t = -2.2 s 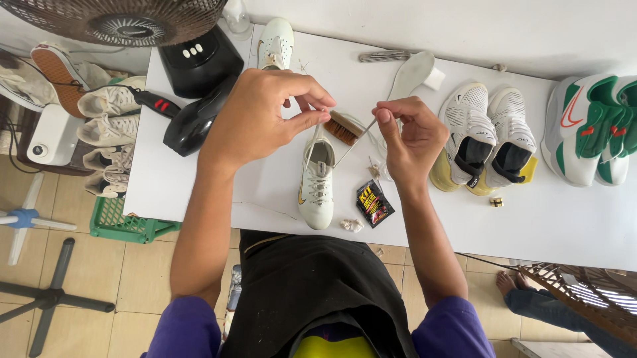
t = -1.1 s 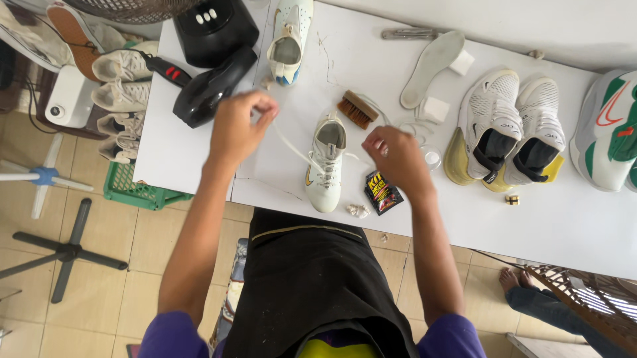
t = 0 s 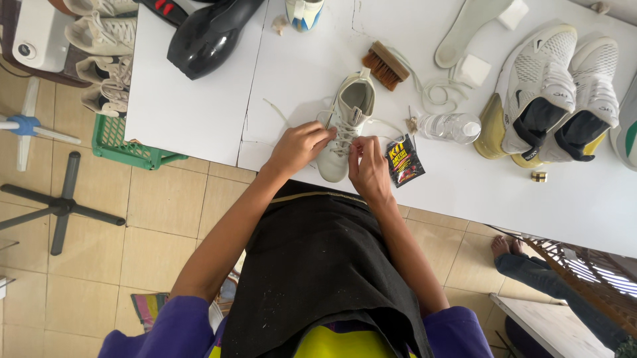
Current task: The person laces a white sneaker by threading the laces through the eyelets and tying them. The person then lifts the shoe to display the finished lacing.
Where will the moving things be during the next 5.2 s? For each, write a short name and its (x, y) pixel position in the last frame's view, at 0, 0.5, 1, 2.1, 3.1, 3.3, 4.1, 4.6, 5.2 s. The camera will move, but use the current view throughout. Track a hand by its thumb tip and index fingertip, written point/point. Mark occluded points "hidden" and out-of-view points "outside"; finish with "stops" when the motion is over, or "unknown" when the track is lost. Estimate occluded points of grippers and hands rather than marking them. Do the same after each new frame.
white sneaker with gold swoosh: (344, 129) (352, 129) (359, 121) (341, 140) (349, 152) (345, 149) (349, 155) (352, 154) (356, 149)
white shoelace: (343, 135) (348, 135) (354, 127) (337, 149) (345, 153) (342, 149) (348, 157) (351, 154) (354, 147)
left hand: (331, 137)/(332, 137) (339, 131)/(337, 132) (347, 125)/(338, 126) (358, 130)/(340, 135) (363, 138)/(332, 133) (355, 135)/(323, 130) (368, 132)/(336, 133) (366, 132)/(331, 131) (371, 128)/(336, 124)
right hand: (354, 146)/(356, 146) (357, 146)/(358, 144) (345, 154)/(376, 121) (351, 140)/(349, 140) (361, 143)/(360, 146) (357, 160)/(351, 167) (354, 159)/(364, 153) (368, 144)/(371, 143) (371, 132)/(372, 135)

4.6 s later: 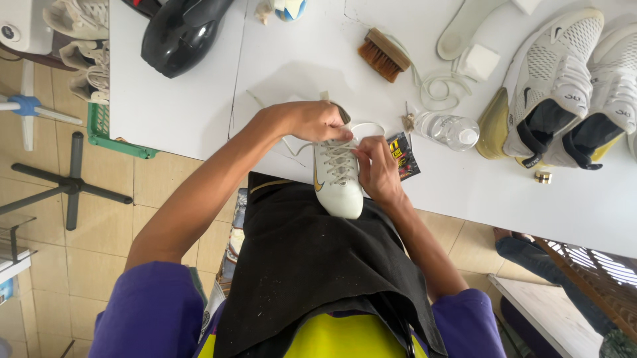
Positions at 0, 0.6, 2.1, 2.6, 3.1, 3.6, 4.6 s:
white sneaker with gold swoosh: (336, 164) (339, 161) (371, 97) (362, 123) (322, 139) (317, 132) (317, 132)
white shoelace: (338, 159) (340, 154) (367, 100) (355, 128) (320, 153) (315, 143) (281, 197)
left hand: (353, 138)/(316, 138) (359, 134)/(320, 131) (334, 80)/(328, 113) (351, 98)/(328, 120) (333, 126)/(329, 107) (264, 139)/(252, 152) (302, 120)/(294, 113)
right hand: (355, 150)/(359, 149) (358, 139)/(359, 142) (337, 130)/(340, 142) (323, 164)/(332, 175) (351, 153)/(359, 117) (371, 135)/(367, 131) (383, 119)/(393, 112)

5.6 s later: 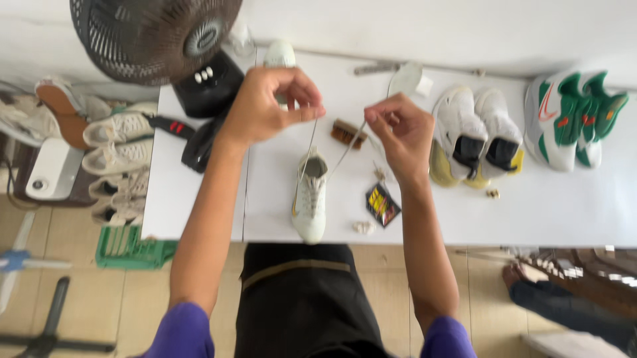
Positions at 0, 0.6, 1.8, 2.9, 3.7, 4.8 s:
white sneaker with gold swoosh: (311, 197) (311, 197) (312, 193) (319, 198) (324, 198) (324, 202)
white shoelace: (313, 189) (312, 238) (311, 206) (317, 208) (313, 218) (317, 216)
left hand: (327, 112)/(316, 105) (330, 134)/(318, 123) (304, 206)/(299, 199) (329, 196)/(304, 197) (332, 195)/(317, 195) (332, 198)/(316, 196)
right hand: (367, 110)/(370, 116) (376, 127)/(376, 130) (326, 203)/(325, 197) (328, 207)/(330, 203) (307, 227)/(310, 227) (323, 227)/(325, 224)

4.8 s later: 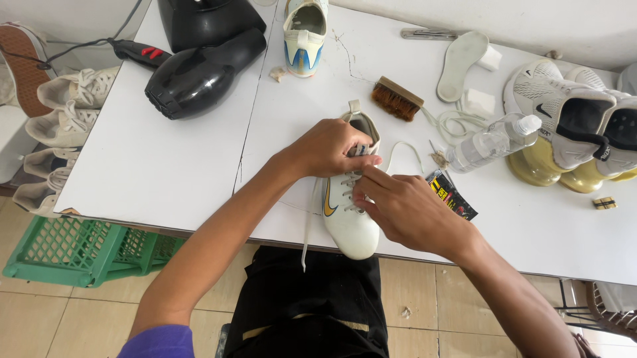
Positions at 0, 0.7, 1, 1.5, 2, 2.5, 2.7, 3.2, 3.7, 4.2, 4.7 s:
white shoelace: (351, 187) (355, 188) (354, 189) (354, 188) (359, 190) (357, 195) (364, 193) (359, 195) (350, 191) (359, 195) (356, 178)
left hand: (377, 162)/(349, 161) (380, 160)/(371, 144) (379, 161)/(373, 145) (382, 159)/(370, 159) (382, 155)/(374, 153) (386, 175)/(349, 161) (388, 179)/(355, 162) (383, 176)/(356, 165) (387, 163)/(352, 160) stops
right hand: (362, 204)/(365, 200) (368, 209)/(366, 208) (359, 208)/(362, 213) (357, 204)/(362, 209) (360, 204)/(362, 202) (372, 199)/(372, 196) (384, 195)/(384, 194) (373, 195)/(370, 196) (364, 189)/(369, 190) (361, 191)/(364, 195) (375, 187)/(375, 181)

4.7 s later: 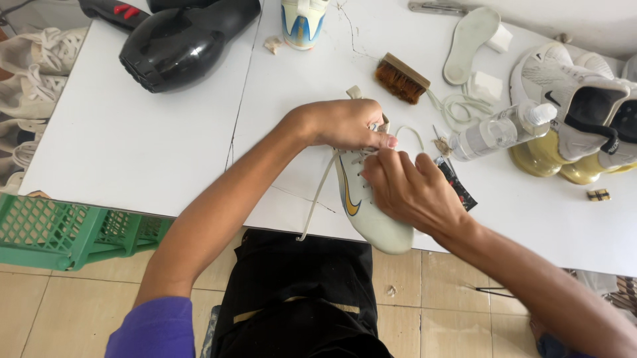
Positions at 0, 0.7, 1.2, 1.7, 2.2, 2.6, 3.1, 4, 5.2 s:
white sneaker with gold swoosh: (368, 179) (359, 187) (365, 190) (356, 198) (356, 200) (362, 205) (360, 214) (359, 223) (359, 223)
white shoelace: (364, 163) (365, 183) (368, 186) (358, 192) (363, 192) (367, 205) (364, 201) (363, 213) (425, 290)
left hand: (398, 141)/(358, 140) (390, 149)/(356, 151) (395, 154)/(353, 149) (391, 160)/(348, 163) (386, 167)/(354, 155) (358, 161)/(332, 153) (328, 172)/(328, 183) (306, 188)/(292, 201) outside
right hand: (384, 173)/(384, 166) (381, 170)/(380, 169) (394, 174)/(395, 171) (387, 187)/(386, 195) (390, 175)/(396, 193) (418, 169)/(410, 168) (365, 152)/(389, 175) (384, 181)/(404, 163) outside

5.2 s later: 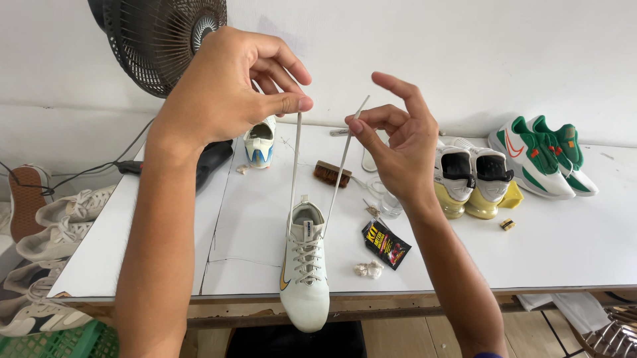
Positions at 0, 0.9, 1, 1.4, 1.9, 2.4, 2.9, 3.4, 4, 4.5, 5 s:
white sneaker with gold swoosh: (305, 265) (305, 265) (303, 266) (306, 267) (291, 267) stops
white shoelace: (308, 251) (304, 259) (304, 259) (308, 258) (293, 255) (286, 255) (284, 257) (287, 256) (283, 255) (292, 267) (292, 267)
left hand: (316, 108)/(307, 90) (284, 249)/(277, 234) (290, 249)/(279, 248) (289, 237)/(282, 250) (221, 246)/(213, 268) (249, 160)/(238, 175) (297, 127)/(293, 105) (297, 99)/(284, 79) (269, 113)/(263, 97) (312, 234)/(279, 246) (318, 245)/(288, 248)
right hand: (350, 121)/(375, 78) (314, 220)/(312, 212) (299, 222)/(310, 233) (302, 222)/(318, 241) (304, 239)/(306, 212) (335, 234)/(326, 232) (338, 149)/(336, 147) (352, 104)/(353, 102) (338, 119)/(336, 121) (308, 263)/(304, 257) (306, 264)/(307, 264)

